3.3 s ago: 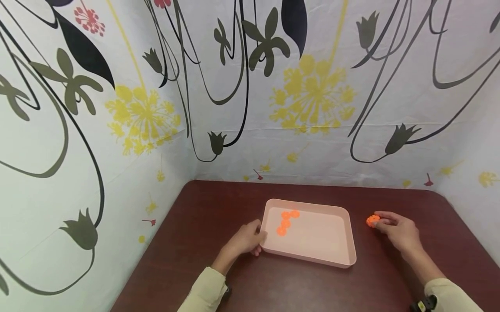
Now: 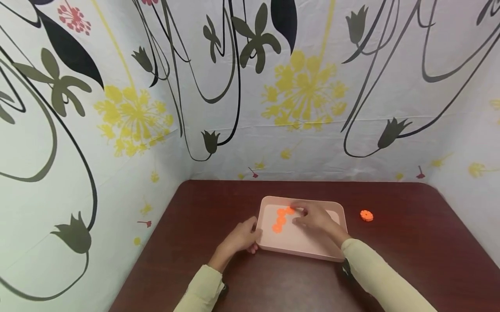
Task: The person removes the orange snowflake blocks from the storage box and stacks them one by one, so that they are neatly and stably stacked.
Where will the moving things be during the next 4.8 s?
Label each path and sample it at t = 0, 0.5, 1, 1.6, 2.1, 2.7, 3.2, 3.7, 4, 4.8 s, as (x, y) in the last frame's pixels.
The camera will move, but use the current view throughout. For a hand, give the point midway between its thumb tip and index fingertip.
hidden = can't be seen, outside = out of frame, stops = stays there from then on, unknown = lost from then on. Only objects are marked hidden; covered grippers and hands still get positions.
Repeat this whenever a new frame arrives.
orange snowflake block: (291, 210) (292, 212) (291, 213) (292, 212) (296, 211) (318, 204) (357, 203) (368, 211) stops
right hand: (297, 212) (296, 213) (295, 213) (295, 213) (300, 212) (321, 205) (361, 205) (373, 211) (371, 212) (368, 209)

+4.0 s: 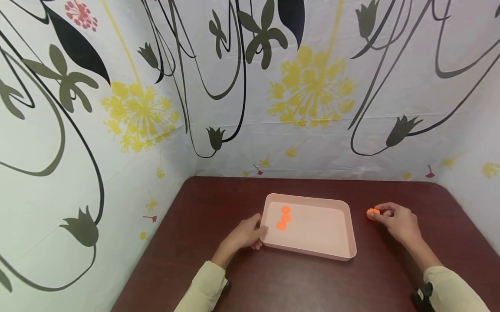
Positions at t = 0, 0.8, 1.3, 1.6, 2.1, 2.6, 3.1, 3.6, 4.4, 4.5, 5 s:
orange snowflake block: (281, 225) (281, 225) (281, 225) (281, 225) (281, 225) (281, 225) (281, 225) (281, 226) (281, 225) (282, 224) (298, 218)
right hand: (377, 212) (374, 209) (342, 199) (316, 206) (291, 221) (288, 226) (287, 226) (284, 227) (286, 227) (288, 225) (303, 220)

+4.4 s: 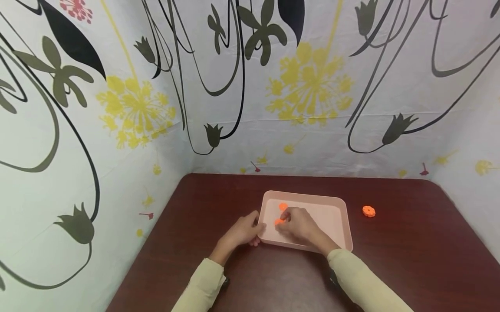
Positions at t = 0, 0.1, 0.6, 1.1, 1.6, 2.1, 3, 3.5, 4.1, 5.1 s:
orange snowflake block: (279, 222) (280, 221) (296, 215) (331, 205) (359, 202) (372, 208) (369, 210) stops
right hand: (284, 224) (285, 222) (300, 217) (336, 205) (366, 202) (378, 207) (376, 209) (377, 207) (354, 198) (297, 212)

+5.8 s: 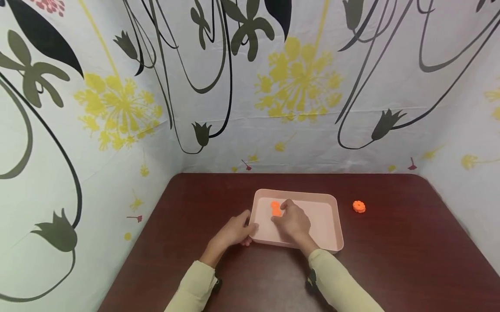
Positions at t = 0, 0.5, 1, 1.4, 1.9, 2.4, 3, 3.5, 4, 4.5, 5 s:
orange snowflake block: (277, 212) (277, 213) (278, 211) (289, 200) (326, 190) (362, 197) (360, 204) stops
right hand: (281, 214) (283, 215) (283, 214) (294, 202) (331, 190) (367, 197) (366, 203) (365, 204) (360, 192) (315, 189) (289, 202)

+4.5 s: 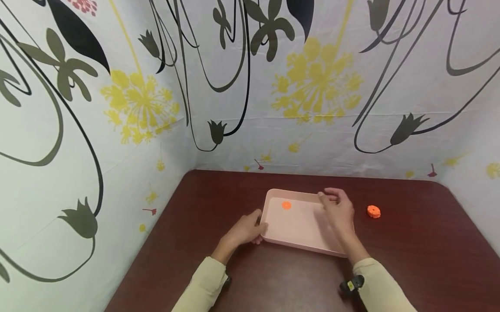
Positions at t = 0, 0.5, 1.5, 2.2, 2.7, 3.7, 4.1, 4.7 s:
orange snowflake block: (287, 205) (287, 205) (286, 205) (287, 205) (292, 206) (361, 203) (375, 209) (374, 210)
right hand: (328, 192) (301, 203) (291, 205) (291, 206) (298, 204) (368, 202) (382, 208) (382, 209)

